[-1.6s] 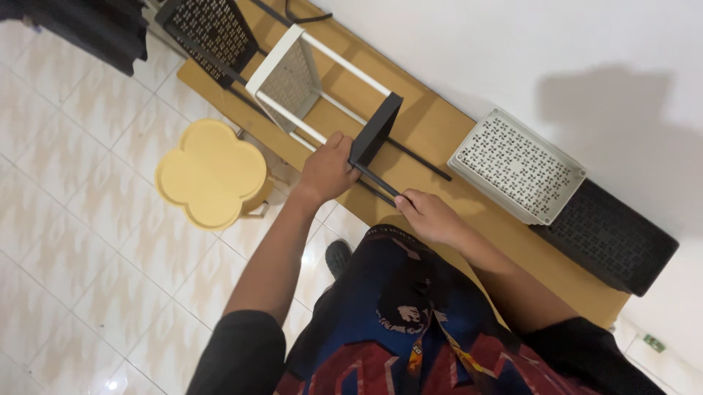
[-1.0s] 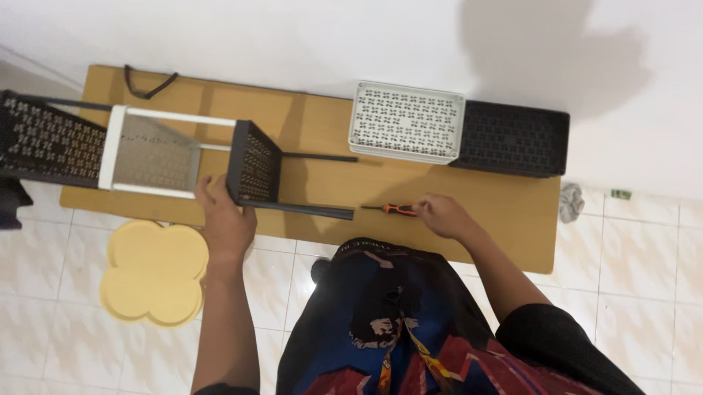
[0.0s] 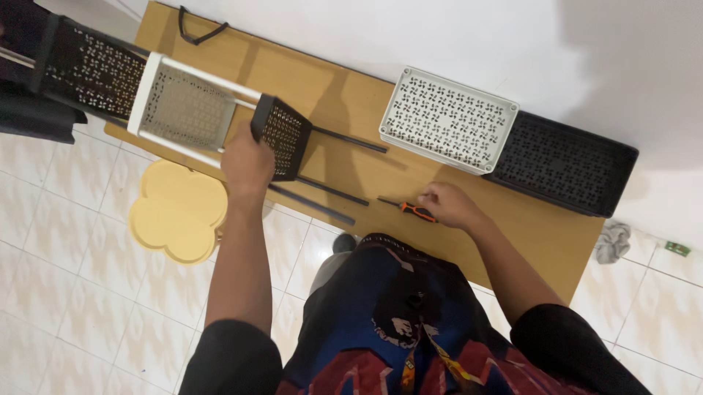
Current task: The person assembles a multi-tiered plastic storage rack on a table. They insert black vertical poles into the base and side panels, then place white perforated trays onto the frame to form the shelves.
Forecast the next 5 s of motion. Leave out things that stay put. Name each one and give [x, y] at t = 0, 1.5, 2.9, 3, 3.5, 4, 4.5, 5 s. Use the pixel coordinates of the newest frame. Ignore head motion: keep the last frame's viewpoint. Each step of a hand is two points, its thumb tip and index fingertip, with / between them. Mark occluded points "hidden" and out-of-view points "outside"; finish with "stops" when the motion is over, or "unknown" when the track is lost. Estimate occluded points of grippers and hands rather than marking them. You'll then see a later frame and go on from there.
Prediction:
black and white tiered rack: [185, 108] [198, 136] stops
black pole: hidden hidden [485, 178] [485, 178] [509, 178] [426, 181] [359, 204] [329, 226]
left hand: [260, 135]/[255, 127] [285, 208]/[274, 205] [349, 236]/[344, 220] [361, 234]/[357, 217] [412, 228]/[414, 209] [386, 193]/[392, 181] [322, 211]/[324, 210] [305, 226]/[304, 232]
right hand: [421, 201]/[426, 200] [370, 123]/[381, 126] [504, 190]/[502, 174] [504, 190]/[503, 175] [489, 180]/[492, 172] [418, 189]/[424, 178] [392, 192]/[400, 195] [349, 224]/[358, 217]

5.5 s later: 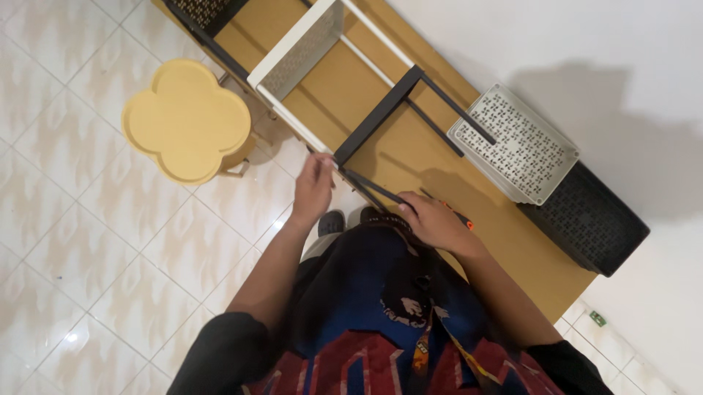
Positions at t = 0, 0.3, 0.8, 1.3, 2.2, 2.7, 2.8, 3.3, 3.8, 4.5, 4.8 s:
black and white tiered rack: [302, 53] [314, 67] [314, 69] [316, 72] [314, 67] [313, 58] [308, 55] [301, 45] [301, 39] [266, 16] [275, 18]
black pole: [382, 192] [377, 191] [361, 188] [355, 188] [339, 183] [339, 181] [342, 181] [368, 184] stops
left hand: [331, 161]/[332, 160] [331, 146]/[325, 141] [337, 140]/[345, 142] [335, 141]/[349, 141] [333, 139]/[345, 140] [329, 138]/[341, 139] [331, 140]/[341, 140] [331, 144]/[332, 145] [328, 142]/[330, 142] [293, 108]/[288, 113] [312, 129]/[302, 121]
right hand: [401, 207]/[399, 199] [396, 209]/[395, 200] [383, 204]/[383, 196] [385, 191]/[376, 204] [361, 170]/[362, 188] [362, 182]/[367, 198] [365, 182]/[369, 200] [479, 145]/[494, 131] [483, 154]/[494, 137] [503, 185]/[500, 179] [506, 191]/[504, 188]

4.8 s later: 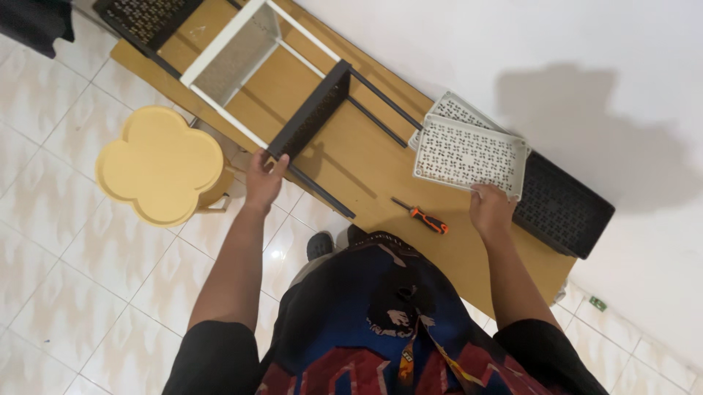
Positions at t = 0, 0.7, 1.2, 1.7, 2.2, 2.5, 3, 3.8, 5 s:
black and white tiered rack: [236, 57] [237, 56] [232, 54] [240, 45] [261, 97] [285, 95] [293, 100] [189, 368] [189, 368]
black pole: [321, 192] [321, 192] [304, 183] [12, 35] outside outside outside hidden hidden
white perforated tray: [470, 156] [463, 172] [460, 185] [457, 153] [450, 161] [436, 169] [437, 155] [365, 190] [411, 190]
left hand: [283, 155]/[274, 148] [292, 177]/[281, 166] [272, 141]/[263, 134] [141, 49]/[153, 48] outside/[144, 13] outside outside [285, 206]/[267, 143] [322, 228]/[312, 174]
right hand: [476, 192]/[474, 189] [518, 177]/[519, 179] [522, 176]/[517, 190] [527, 142]/[510, 148] [549, 152]/[512, 146] [528, 158]/[501, 149] [522, 125]/[497, 132] [435, 144]/[437, 125] [489, 158]/[483, 133]

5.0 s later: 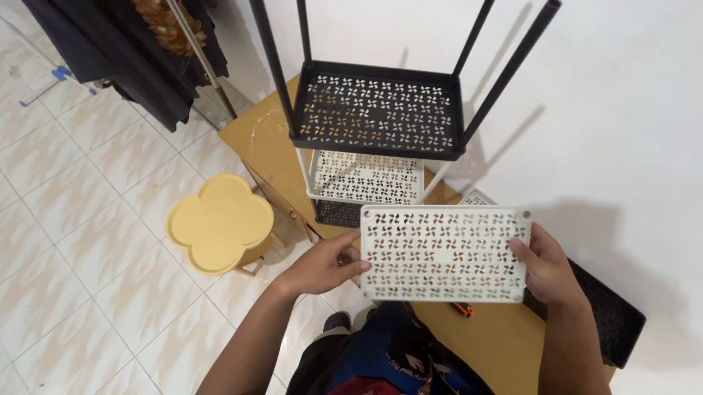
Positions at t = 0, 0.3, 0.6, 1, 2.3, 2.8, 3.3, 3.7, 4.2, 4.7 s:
black and white tiered rack: [369, 159] [369, 159] [369, 159] [369, 159] [369, 159] [369, 159] [376, 156] [378, 157] [377, 158] [389, 154]
white perforated tray: [444, 253] [430, 201] [407, 192] [426, 80] outside outside outside outside outside outside
left hand: [368, 266]/[366, 224] [330, 214]/[336, 189] [333, 215]/[327, 171] [323, 164]/[289, 110] outside outside [313, 1]/outside [310, 1]/outside outside [329, 24]/[328, 0]
right hand: [512, 240]/[507, 221] [517, 241]/[528, 215] [487, 256]/[496, 221] [513, 180]/[550, 139] outside outside [504, 15]/outside [513, 3]/outside [500, 11]/outside outside

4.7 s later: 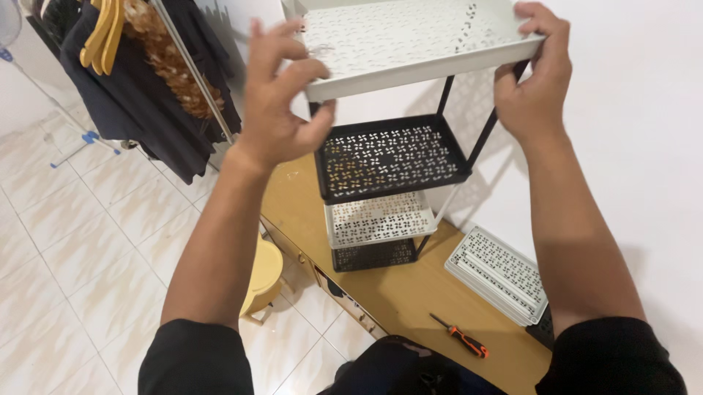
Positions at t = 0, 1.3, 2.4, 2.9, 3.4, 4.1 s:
black and white tiered rack: [382, 200] [383, 187] [365, 190] [357, 203] [340, 201] [354, 200]
white perforated tray: [409, 38] [433, 44] [425, 39] [443, 40] [427, 47] [434, 76]
left hand: [322, 98]/[320, 82] [416, 130]/[395, 110] [354, 84]/[342, 38] [381, 104]/[363, 54] [390, 115]/[376, 76] [370, 107]/[368, 97]
right hand: [508, 62]/[524, 31] [409, 127]/[418, 116] [439, 103]/[463, 81] [392, 98]/[379, 61] [390, 116]/[367, 82] [369, 127]/[365, 94]

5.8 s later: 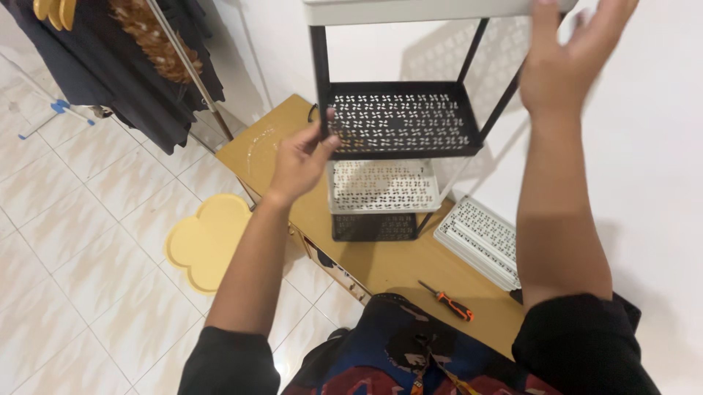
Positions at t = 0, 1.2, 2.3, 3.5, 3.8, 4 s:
black and white tiered rack: [387, 165] [352, 180] [357, 186] [353, 157] [355, 171] [357, 174]
black pole: [502, 104] [385, 144] hidden hidden hidden hidden
white perforated tray: [434, 9] [410, 22] [405, 32] [389, 7] [318, 10] [312, 15]
left hand: [336, 139]/[334, 111] [280, 80]/[265, 60] [358, 77]/[341, 34] [362, 64]/[356, 3] [421, 48]/outside [414, 46]/outside
right hand: [546, 0]/outside [378, 113]/[420, 41] [359, 74]/[356, 28] [411, 47]/[404, 34] [409, 59]/[400, 46] [411, 62]/[402, 49]

